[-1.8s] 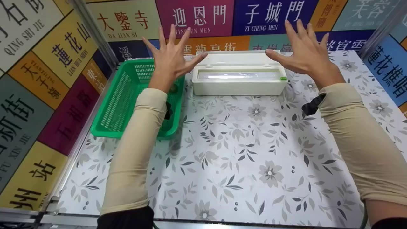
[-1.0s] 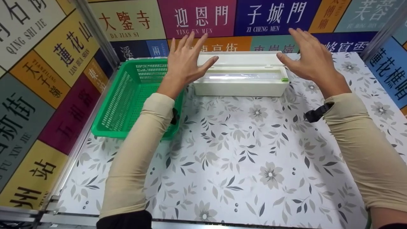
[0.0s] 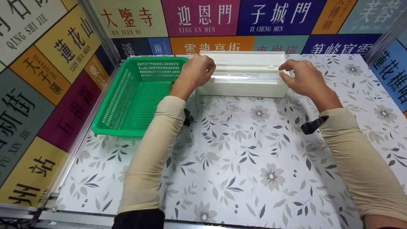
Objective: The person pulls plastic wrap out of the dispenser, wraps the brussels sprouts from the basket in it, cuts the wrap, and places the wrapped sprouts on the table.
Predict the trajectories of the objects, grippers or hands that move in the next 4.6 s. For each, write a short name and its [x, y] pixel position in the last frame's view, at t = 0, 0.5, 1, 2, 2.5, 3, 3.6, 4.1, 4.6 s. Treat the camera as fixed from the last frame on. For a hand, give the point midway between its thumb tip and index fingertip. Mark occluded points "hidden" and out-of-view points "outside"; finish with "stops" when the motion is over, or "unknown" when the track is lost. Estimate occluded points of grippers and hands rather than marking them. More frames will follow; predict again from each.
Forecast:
clear plastic wrap: [243, 77] [243, 77] [243, 77] [243, 76] [243, 76] [243, 74] [244, 73] [244, 71] [245, 68]
left hand: [219, 66] [213, 74] [213, 74] [214, 70] [213, 68] [212, 66] [212, 62] [212, 58] [213, 54]
right hand: [284, 68] [280, 75] [280, 74] [280, 72] [282, 68] [283, 65] [285, 62] [288, 58] [291, 55]

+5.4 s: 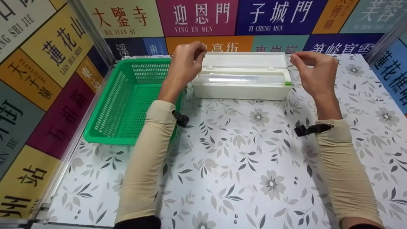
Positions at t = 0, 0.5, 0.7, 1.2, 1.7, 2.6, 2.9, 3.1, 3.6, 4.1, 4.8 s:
clear plastic wrap: [245, 68] [247, 66] [247, 66] [247, 65] [248, 64] [249, 62] [249, 61] [250, 60] [251, 54] [253, 48] [249, 78]
left hand: [211, 50] [210, 49] [210, 48] [209, 46] [210, 43] [207, 41] [206, 39] [207, 37] [208, 30] [207, 22] [205, 65]
right hand: [295, 52] [298, 49] [300, 48] [302, 46] [305, 44] [312, 40] [315, 38] [317, 36] [322, 27] [326, 19] [314, 80]

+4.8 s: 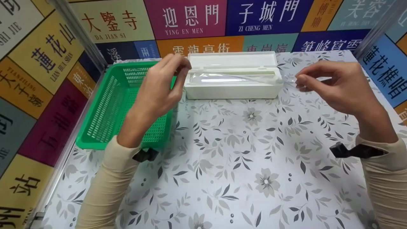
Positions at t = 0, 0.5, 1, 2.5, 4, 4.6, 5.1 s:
clear plastic wrap: [238, 78] [235, 103] [234, 111] [232, 116] stops
green brussels sprout: [164, 93] [164, 93] [164, 93] hidden hidden [162, 82] [167, 65]
left hand: [193, 66] [196, 110] [199, 129] [185, 90] [167, 89] [166, 82] [175, 65]
right hand: [302, 77] [288, 119] [278, 133] [277, 144] stops

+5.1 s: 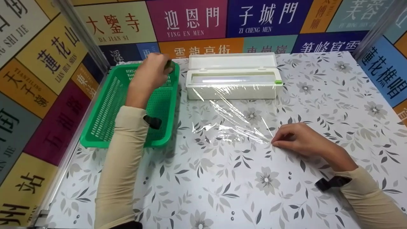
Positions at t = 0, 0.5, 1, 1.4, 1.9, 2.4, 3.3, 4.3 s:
clear plastic wrap: [233, 115] [234, 115] [236, 116] [236, 114] [235, 114] [236, 113] [238, 112] [240, 109]
green brussels sprout: [169, 66] [202, 75] [231, 104] [238, 117] stops
left hand: [177, 66] [207, 74] [237, 104] [245, 116] [246, 119] [242, 116] [220, 137] [216, 112]
right hand: [277, 142] [278, 142] [277, 142] [277, 143] [278, 142] [277, 142] [280, 126] [277, 112]

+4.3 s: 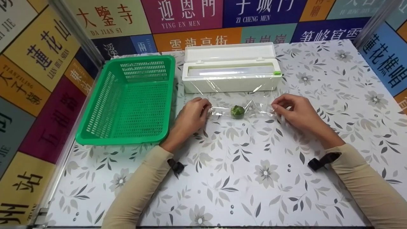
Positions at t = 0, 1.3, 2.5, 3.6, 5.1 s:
clear plastic wrap: [238, 102] [236, 102] [236, 99] [235, 95] [250, 93]
green brussels sprout: [237, 112] [239, 114] [237, 107] [237, 99] hidden
left hand: [214, 106] [242, 112] [240, 107] [240, 98] [251, 83]
right hand: [276, 104] [254, 103] [244, 105] [245, 98] [274, 74]

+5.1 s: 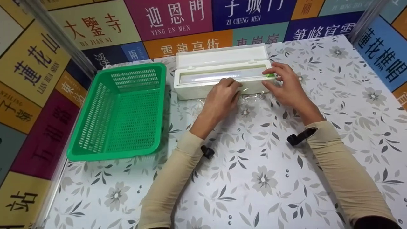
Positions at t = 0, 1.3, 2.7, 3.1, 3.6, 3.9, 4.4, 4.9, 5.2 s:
clear plastic wrap: [244, 97] [212, 100] [213, 100] [213, 100] [213, 100] [213, 100] [239, 98] [234, 98] [232, 98]
left hand: [244, 86] [272, 75] [270, 75] [269, 73] [264, 74] [261, 74] [246, 75] [229, 76] [218, 78]

